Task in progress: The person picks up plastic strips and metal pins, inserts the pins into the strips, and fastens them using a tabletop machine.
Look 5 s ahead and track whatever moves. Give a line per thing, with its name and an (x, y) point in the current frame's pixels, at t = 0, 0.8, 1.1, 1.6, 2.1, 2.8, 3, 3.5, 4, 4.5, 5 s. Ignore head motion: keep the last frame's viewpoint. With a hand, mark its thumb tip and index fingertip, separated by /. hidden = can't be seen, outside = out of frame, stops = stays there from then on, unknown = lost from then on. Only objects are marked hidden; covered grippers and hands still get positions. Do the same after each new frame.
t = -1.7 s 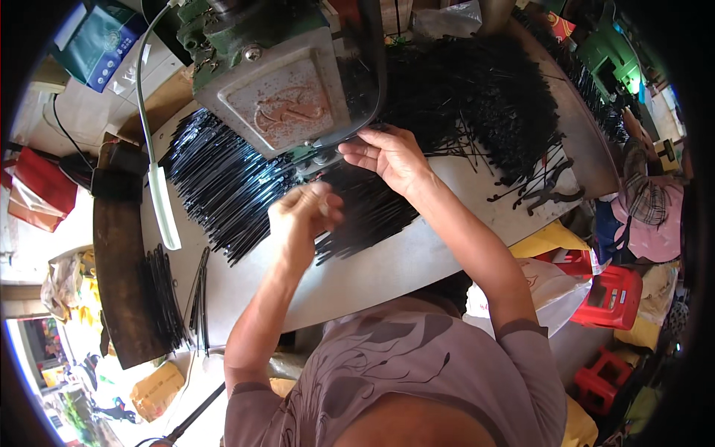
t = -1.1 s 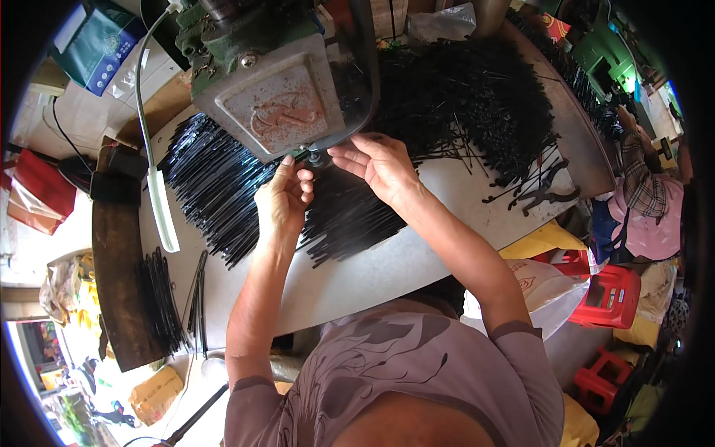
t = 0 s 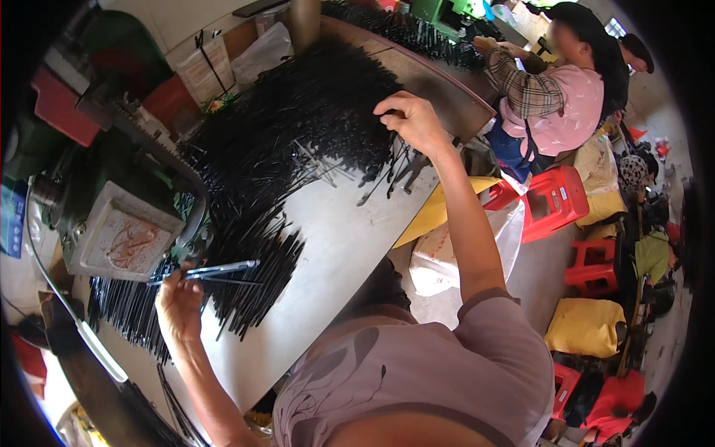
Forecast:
black hinged strip assembly: (210, 272) (222, 338) (215, 333) (213, 326) (213, 319) (216, 315) (212, 315) (214, 310) (215, 309) (201, 304) hidden
thin black metal rod: hidden (284, 212) (260, 278) (276, 269) (267, 257) (266, 259) (266, 261) (248, 286) (242, 294) (232, 308) hidden
left hand: (172, 272)/(174, 272) (192, 290)/(200, 288) (197, 283)/(198, 275) (203, 283)/(194, 264) (199, 278)/(191, 257) (201, 274)/(192, 252) (201, 276)/(193, 256) (198, 267)/(202, 275) (196, 266)/(198, 272) (188, 266)/(189, 277) (178, 268)/(189, 270)
right hand: (385, 119)/(380, 112) (295, 271)/(284, 264) (302, 311)/(289, 308) (227, 235)/(235, 227) (202, 246)/(212, 252) (200, 248)/(211, 253) (200, 248)/(209, 254) (198, 249)/(207, 258) (194, 252)/(201, 262) (190, 259)/(196, 268) (185, 250)/(190, 256)

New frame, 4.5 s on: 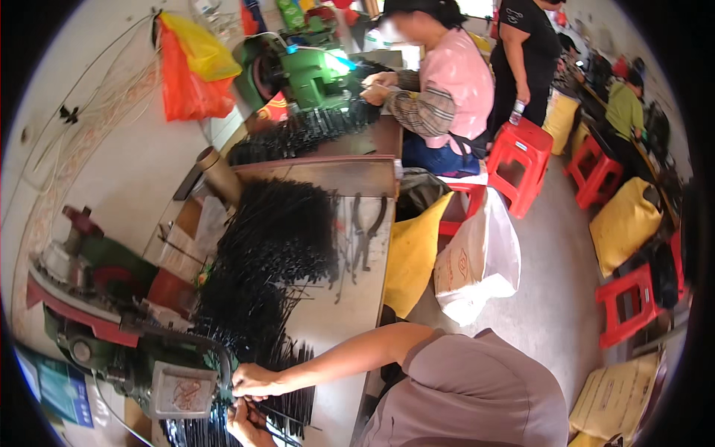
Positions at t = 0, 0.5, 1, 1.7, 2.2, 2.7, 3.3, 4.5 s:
black hinged strip assembly: (259, 422) hidden hidden outside outside hidden hidden hidden
left hand: (237, 398)/(241, 406) (230, 402)/(239, 401) (229, 406)/(235, 405) outside outside outside outside (273, 407)/(270, 404)
right hand: (236, 392)/(244, 397) (231, 388)/(236, 391) (265, 337)/(268, 332) (314, 284)/(308, 280) (315, 271)/(312, 267) (315, 281)/(313, 279) (305, 277)/(302, 274) (282, 330)/(273, 329)

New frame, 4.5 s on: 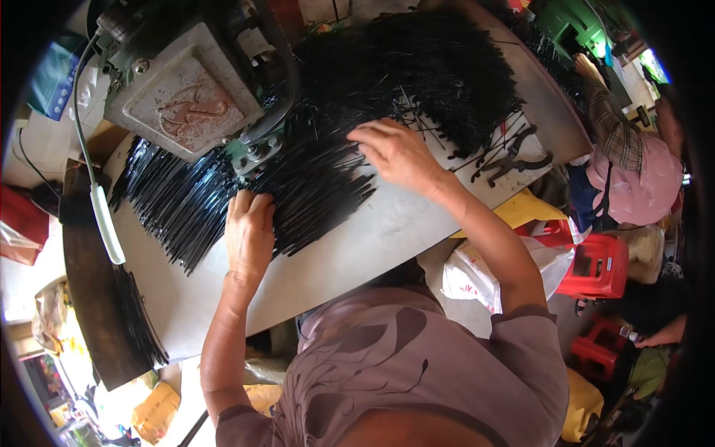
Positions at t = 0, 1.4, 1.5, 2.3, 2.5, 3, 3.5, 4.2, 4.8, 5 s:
left hand: (270, 208)/(270, 203) (262, 196)/(263, 182) (260, 194)/(261, 180) (251, 187)/(242, 191) (268, 174)/(258, 175) (291, 146)/(284, 150) (315, 166)/(304, 166) (287, 152)/(284, 151) (288, 161)/(281, 160) (276, 169)/(275, 160)
right hand: (365, 144)/(357, 135) (372, 140)/(366, 134) (371, 137)/(365, 130) (324, 138)/(337, 135) (321, 125)/(332, 118) (335, 157)/(338, 146) (321, 176)/(318, 168) (348, 166)/(344, 162) (347, 158)/(347, 154) (332, 160)/(330, 160)

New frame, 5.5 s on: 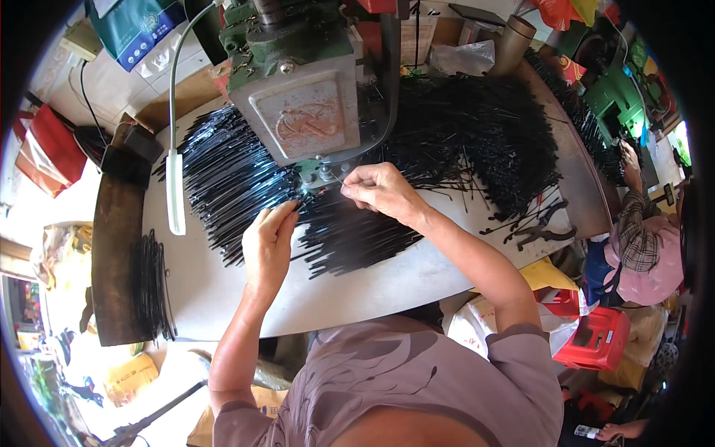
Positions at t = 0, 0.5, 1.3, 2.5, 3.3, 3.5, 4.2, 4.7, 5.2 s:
black hinged strip assembly: (318, 192) (325, 176) (327, 174) (368, 159) (329, 165) (328, 165) (328, 165) (343, 172) (341, 171)
left hand: (295, 217)/(295, 207) (310, 188)/(309, 176) (313, 185)/(312, 177) (279, 222)/(278, 216) (306, 192)/(307, 178) (307, 192)/(308, 176) (300, 204)/(309, 172) (319, 200)/(316, 173) (321, 195)/(319, 170)
right hand: (345, 190)/(345, 192) (343, 177)/(340, 180) (341, 175)/(341, 181) (376, 163)/(370, 168) (360, 153)/(356, 154) (357, 152)/(355, 153) (367, 155)/(365, 155) (362, 173)/(370, 179) (355, 175)/(363, 180)

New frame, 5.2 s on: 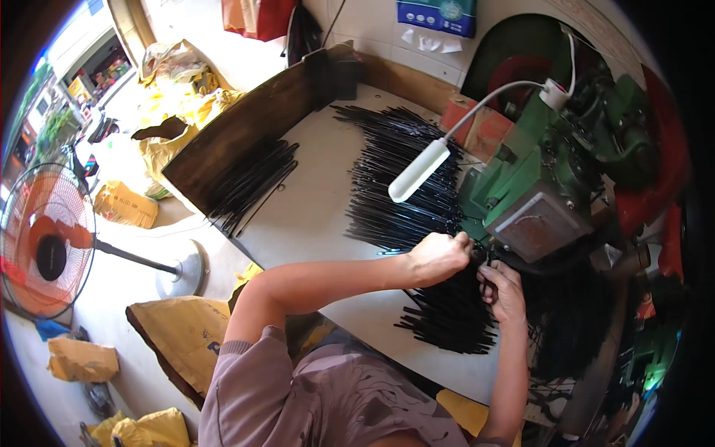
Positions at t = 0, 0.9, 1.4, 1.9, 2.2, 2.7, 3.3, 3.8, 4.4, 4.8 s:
black hinged strip assembly: (480, 256) (421, 307) (511, 298) (611, 383) hidden (538, 414) (497, 358) (500, 341) (478, 258) (477, 246)
left hand: (453, 258)/(467, 241) (430, 306)/(426, 306) (244, 174)/(292, 174) (365, 234)/(394, 237) (418, 267)/(434, 266) (493, 348)/(495, 338) (495, 355)/(490, 355) (485, 341)/(478, 343) (451, 283)/(449, 293) (457, 232)/(455, 247)
right hand: (486, 267)/(488, 275) (460, 280)/(457, 276) (518, 299)/(515, 295) (611, 415)/(610, 412) unknown

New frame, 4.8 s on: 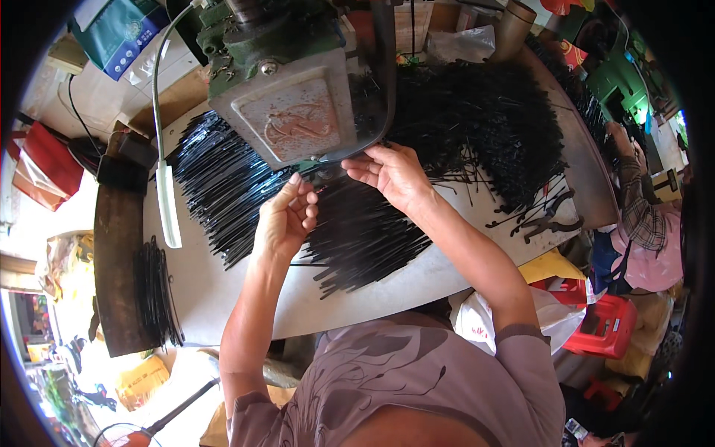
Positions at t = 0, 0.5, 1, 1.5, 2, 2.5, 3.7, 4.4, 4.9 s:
black hinged strip assembly: (324, 167) (329, 165) (327, 167) (333, 174) (304, 236) (299, 245) (310, 239) (318, 240) (318, 236)
thin black metal rod: hidden hidden hidden hidden hidden (387, 160) (389, 223) (357, 238) (346, 237)
left hand: (294, 175)/(307, 187) (300, 165)/(313, 173) (302, 171)/(312, 178) (286, 176)/(293, 178) (300, 186)/(301, 189) (310, 201)/(310, 188) (318, 200)/(317, 183) (321, 192)/(322, 202) (322, 187)/(323, 196)
right hand: (368, 142)/(357, 144) (372, 140)/(360, 144) (370, 144)/(360, 150) (472, 169)/(467, 161) (516, 165)/(517, 157) (409, 185)/(402, 171) (333, 174)/(335, 184) (329, 177)/(332, 191) (327, 175)/(332, 191)

